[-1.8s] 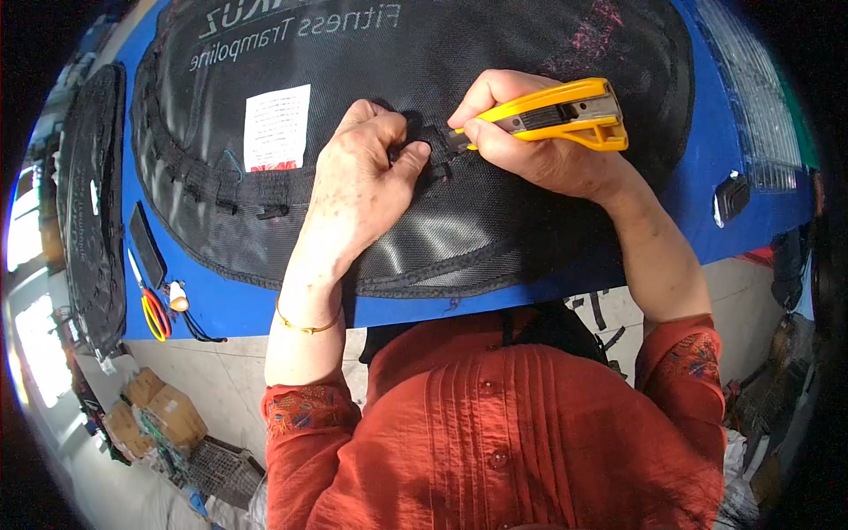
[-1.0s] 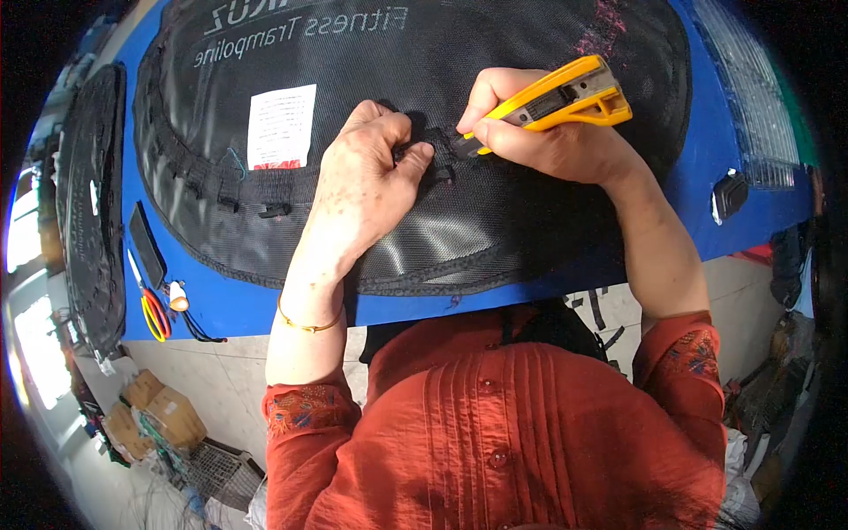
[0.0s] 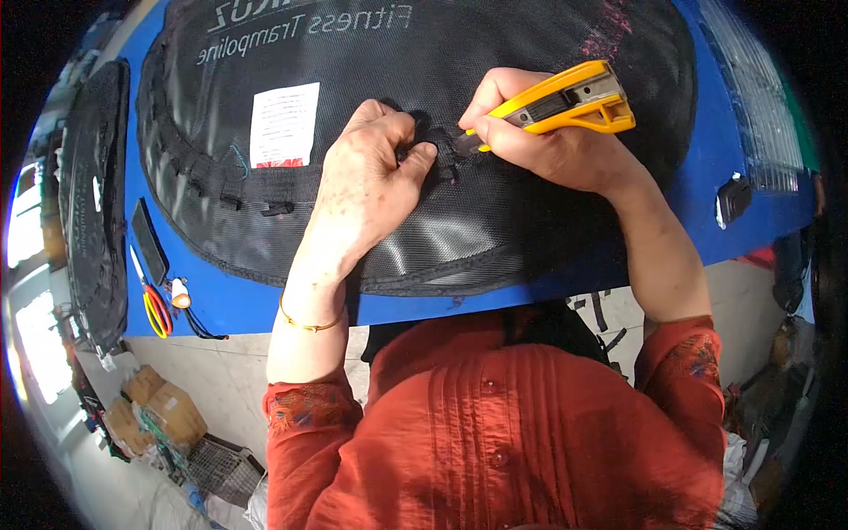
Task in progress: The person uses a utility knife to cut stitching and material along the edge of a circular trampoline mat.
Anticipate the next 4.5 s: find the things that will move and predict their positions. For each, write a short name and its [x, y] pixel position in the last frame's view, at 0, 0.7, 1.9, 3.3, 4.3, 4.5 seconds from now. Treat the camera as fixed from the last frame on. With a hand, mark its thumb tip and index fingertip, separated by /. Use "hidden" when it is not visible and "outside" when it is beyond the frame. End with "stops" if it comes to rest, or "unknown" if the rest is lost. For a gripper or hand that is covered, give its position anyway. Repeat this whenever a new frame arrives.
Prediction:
yellow utility knife: [556, 103] [563, 87] [567, 58] [563, 66] stops
black smartphone: [150, 241] [150, 241] [150, 241] [140, 227] stops
left hand: [425, 149]/[408, 149] [424, 149]/[406, 147] [368, 137]/[380, 129] [151, 225]/[138, 247] stops
right hand: [485, 130]/[482, 126] [493, 101]/[487, 98] [508, 64]/[495, 66] stops

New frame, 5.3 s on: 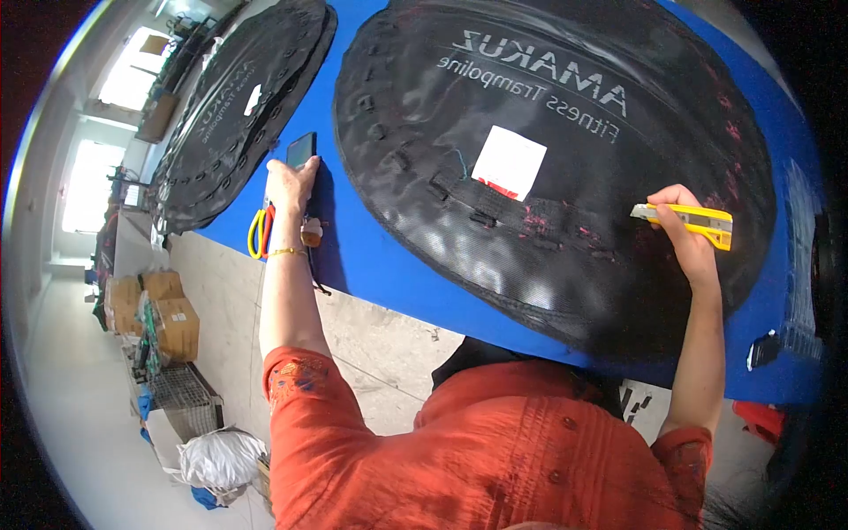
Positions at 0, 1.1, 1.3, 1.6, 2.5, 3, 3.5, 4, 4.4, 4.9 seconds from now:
yellow utility knife: [686, 220] [688, 216] [687, 217] [689, 218] [688, 221] [687, 221] [687, 221] [675, 241] [675, 244] [685, 240]
black smartphone: [301, 154] [309, 170] stops
left hand: [316, 157]/[280, 171] [605, 191]/[602, 183] [615, 229]/[609, 215] [603, 242]/[598, 213] [589, 226]/[582, 219] [594, 222]/[600, 216] [596, 229]/[597, 216] [590, 226]/[583, 215] [590, 223]/[581, 214] [597, 231]/[582, 219]
right hand: [660, 205]/[654, 206] [655, 205]/[648, 201] [652, 205]/[647, 201] [655, 210]/[650, 202] [653, 212]/[648, 203] [653, 212]/[648, 203] [653, 213]/[648, 203] [638, 226]/[637, 219] [638, 232]/[641, 226] [644, 238]/[640, 235]

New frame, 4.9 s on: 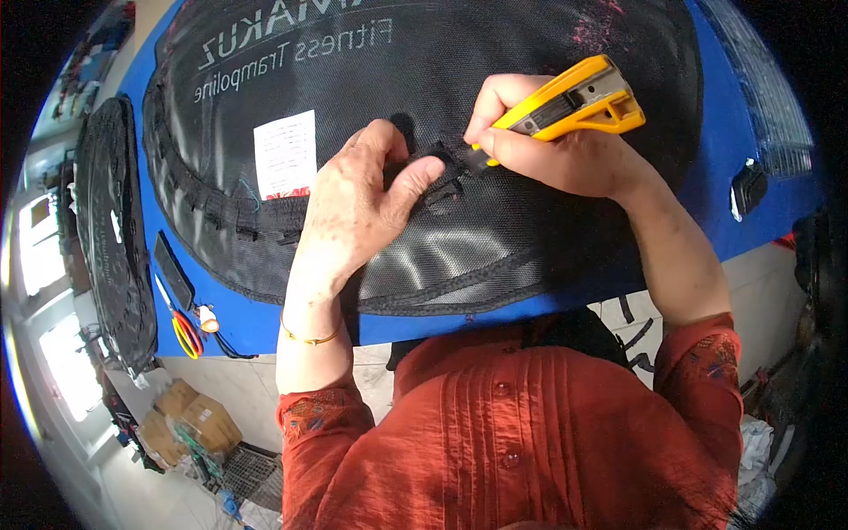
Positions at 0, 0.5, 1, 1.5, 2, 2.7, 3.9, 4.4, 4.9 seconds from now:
yellow utility knife: [562, 107] [540, 123] [537, 118] [537, 117] [545, 112] [544, 121] [563, 111] [559, 132] [553, 126]
right hand: [489, 141]/[481, 138] [469, 142]/[465, 129] [463, 134]/[466, 118] [464, 130]/[460, 117] [471, 133]/[469, 124] [472, 141]/[465, 132] [480, 138]/[475, 132] [480, 144]/[490, 132] [477, 147]/[483, 135]

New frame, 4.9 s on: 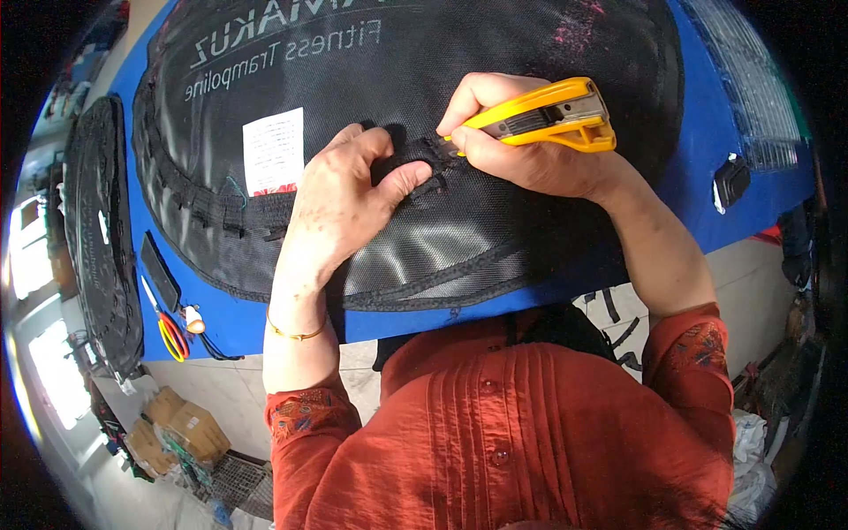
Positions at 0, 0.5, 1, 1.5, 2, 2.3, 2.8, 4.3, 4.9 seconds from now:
yellow utility knife: [535, 119] [534, 115] [528, 120] [526, 121] [525, 123] [528, 124] [532, 131] [516, 117] [519, 117]
right hand: [461, 141]/[468, 129] [464, 146]/[461, 140] [456, 143]/[465, 133] [454, 141]/[457, 130] [456, 138]/[457, 127] [460, 135]/[460, 130] [461, 165]/[462, 151] [448, 135]/[447, 116] [447, 136]/[448, 118]

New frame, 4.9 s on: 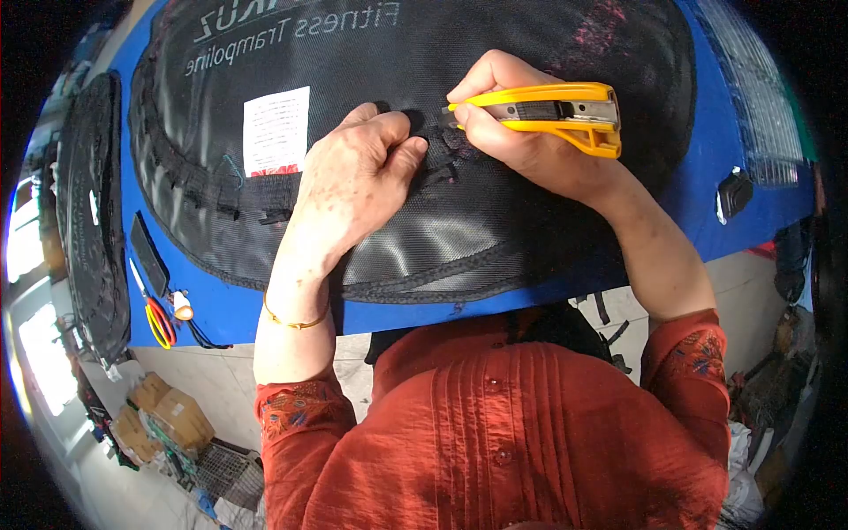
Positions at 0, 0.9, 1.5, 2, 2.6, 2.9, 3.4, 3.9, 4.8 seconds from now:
yellow utility knife: [541, 113] [535, 113] [532, 116] [544, 117] [542, 123] [541, 125] [552, 118] [561, 77] [581, 35]
left hand: [418, 142]/[399, 149] [417, 143]/[398, 150] [417, 143]/[397, 150] [416, 143]/[397, 150] [416, 145]/[395, 150] [415, 144]/[394, 149] [416, 145]/[394, 149] [432, 153]/[383, 153] [421, 120]/[432, 94]
right hand: [465, 125]/[468, 106] [461, 127]/[467, 116] [462, 125]/[466, 108] [467, 128]/[474, 114] [460, 133]/[463, 117] [461, 131]/[464, 116] [477, 141]/[479, 130] [502, 117]/[499, 113] [524, 53]/[520, 58]

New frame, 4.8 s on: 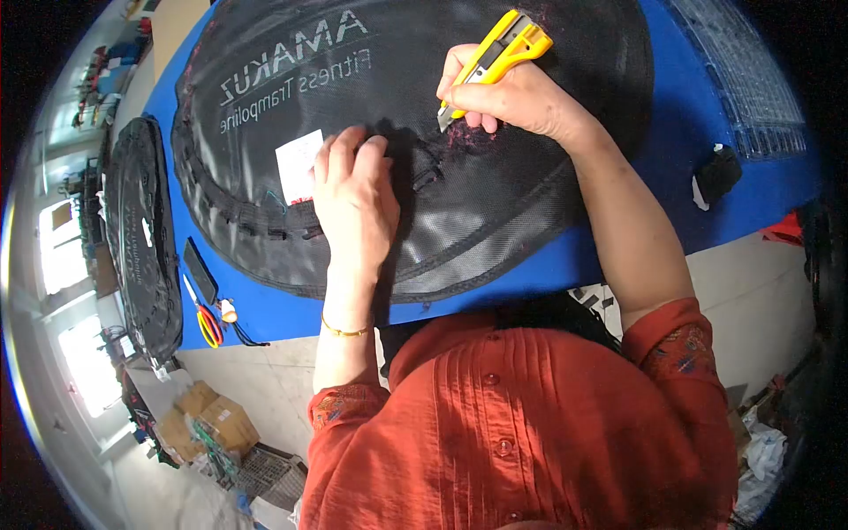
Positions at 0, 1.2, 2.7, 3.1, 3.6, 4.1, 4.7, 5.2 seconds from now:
yellow utility knife: [493, 60] [486, 113] [487, 114] [486, 111] [487, 110] [492, 99] [488, 108] [485, 108]
left hand: [381, 163]/[384, 143] [432, 200]/[423, 169] [425, 197]/[426, 167] unknown
right hand: [444, 95]/[446, 97] [432, 139]/[435, 132] [435, 143]/[437, 137] [436, 142]/[439, 134] [437, 144]/[441, 136] [436, 140]/[442, 129] [433, 139]/[435, 132] [432, 141]/[435, 133]

